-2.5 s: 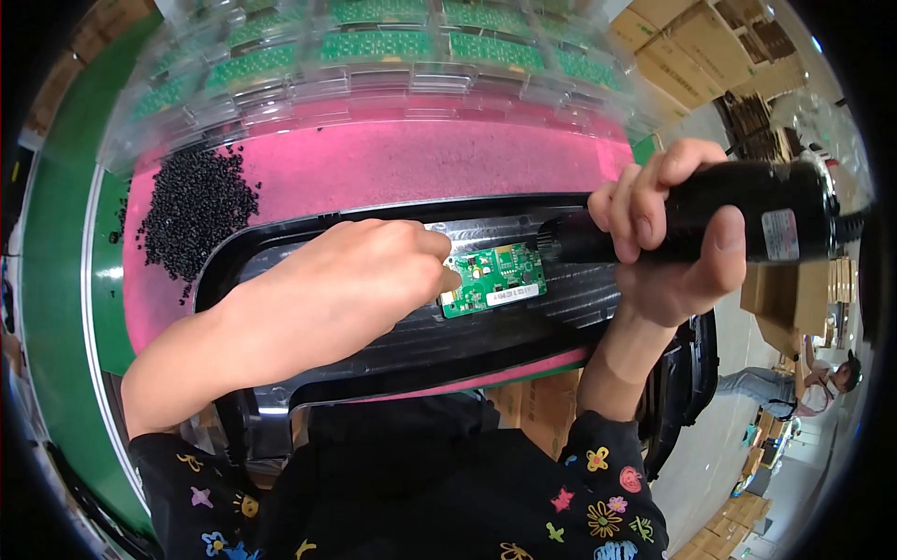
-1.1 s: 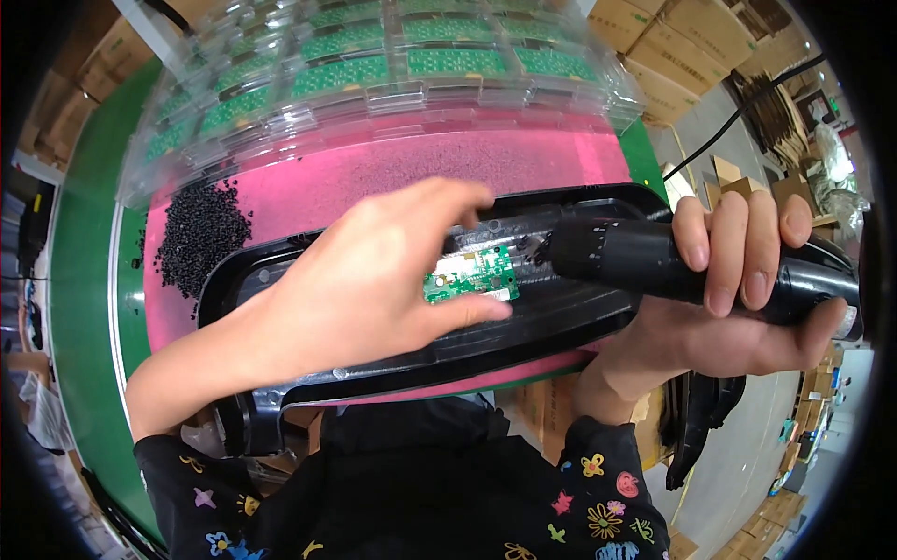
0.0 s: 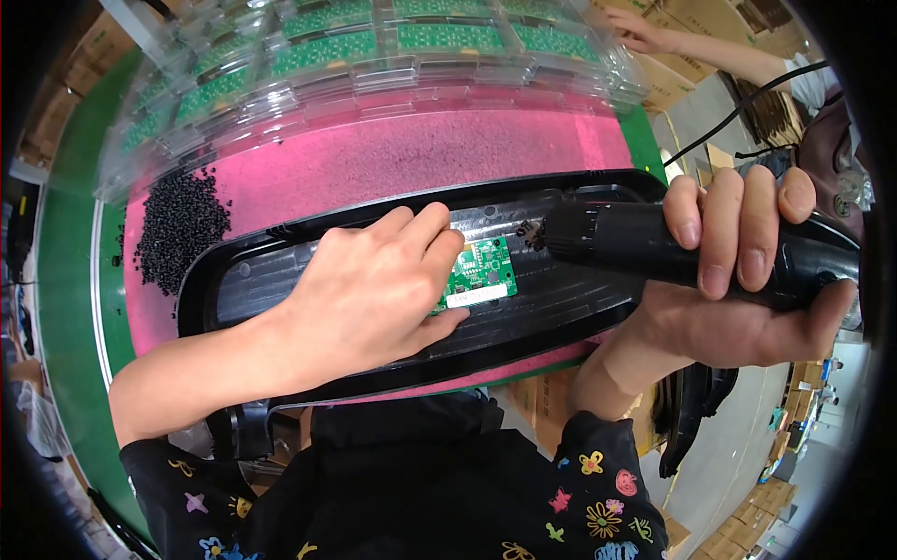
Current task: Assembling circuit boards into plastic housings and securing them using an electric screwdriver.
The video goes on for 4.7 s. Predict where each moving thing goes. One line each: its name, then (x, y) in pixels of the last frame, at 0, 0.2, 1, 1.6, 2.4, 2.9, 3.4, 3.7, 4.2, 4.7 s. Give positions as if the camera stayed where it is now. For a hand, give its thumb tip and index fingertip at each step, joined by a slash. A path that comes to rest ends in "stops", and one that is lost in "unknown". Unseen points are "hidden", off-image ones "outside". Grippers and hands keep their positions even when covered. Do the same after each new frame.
black electric screwdriver: (694, 248) (693, 249) (655, 201) (658, 208) (655, 211) (647, 219) (650, 256) (671, 278) (653, 285) (663, 267)
left hand: (439, 310)/(445, 251) (438, 312)/(445, 250) (399, 326)/(395, 261) (398, 319)/(393, 269) (399, 316)/(391, 276) (400, 318)/(391, 278) (430, 298)/(442, 271) (435, 243)/(437, 234) (428, 282)/(436, 262) (416, 254)/(418, 236)
right hand: (850, 307)/(800, 193) (840, 305)/(769, 178) (784, 193)/(656, 123) (791, 217)/(656, 131) (788, 219)/(651, 132) (785, 277)/(660, 155) (827, 268)/(773, 194) (833, 304)/(803, 240) (828, 351)/(798, 254) (821, 364)/(764, 220)

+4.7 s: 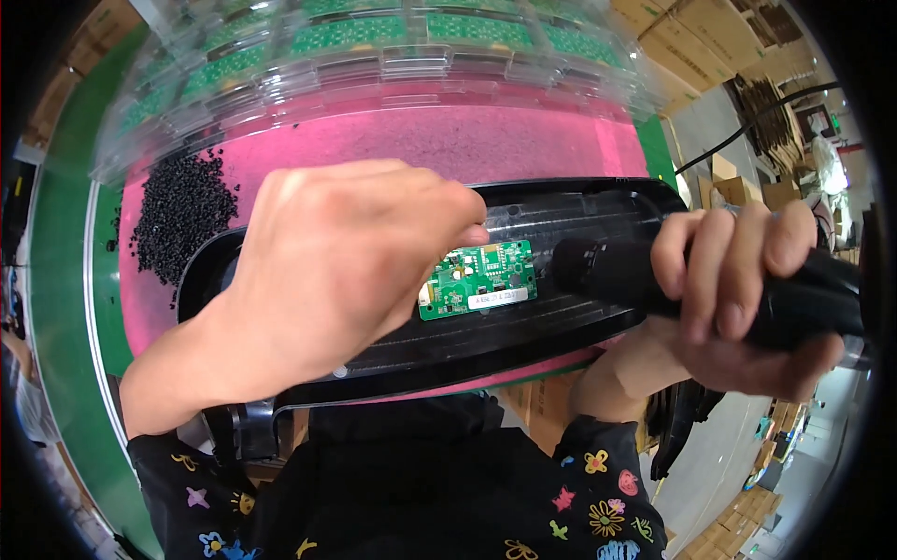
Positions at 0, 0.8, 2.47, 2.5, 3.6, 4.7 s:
black electric screwdriver: (701, 284) (699, 200) (672, 196) (671, 194) (662, 166) (694, 275)
left hand: (447, 253)/(452, 235) (433, 314)/(426, 298) (359, 294)/(355, 269) (360, 296)/(358, 268) (374, 274)/(359, 254) (360, 266)/(356, 253)
right hand: (827, 380)/(793, 251) (768, 226)/(653, 158) (806, 317)/(618, 163) (795, 315)/(604, 163) (692, 259)/(488, 124) (787, 506)/(689, 303)

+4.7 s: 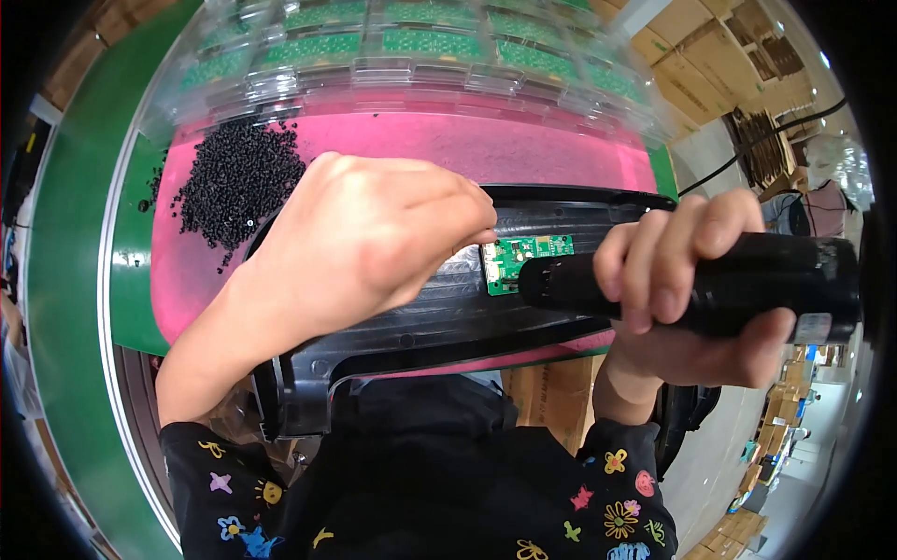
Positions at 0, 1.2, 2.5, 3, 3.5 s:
black electric screwdriver: (690, 284) (683, 319) (660, 196) (610, 172) (558, 152)
long black plastic housing: (448, 294) (448, 294) (455, 284) (486, 153) (32, 275)
green circuit board: (524, 262) (524, 262) (521, 271) (346, 224) hidden
left hand: (454, 234)/(458, 220) (469, 278)/(482, 257) (350, 223)/(356, 195) (107, 329)/(62, 269) (41, 370)/(43, 352)
right hand: (799, 333)/(713, 226) (809, 437)/(803, 307) (732, 156)/(702, 148) (771, 322)/(784, 319) (657, 363)/(669, 365)

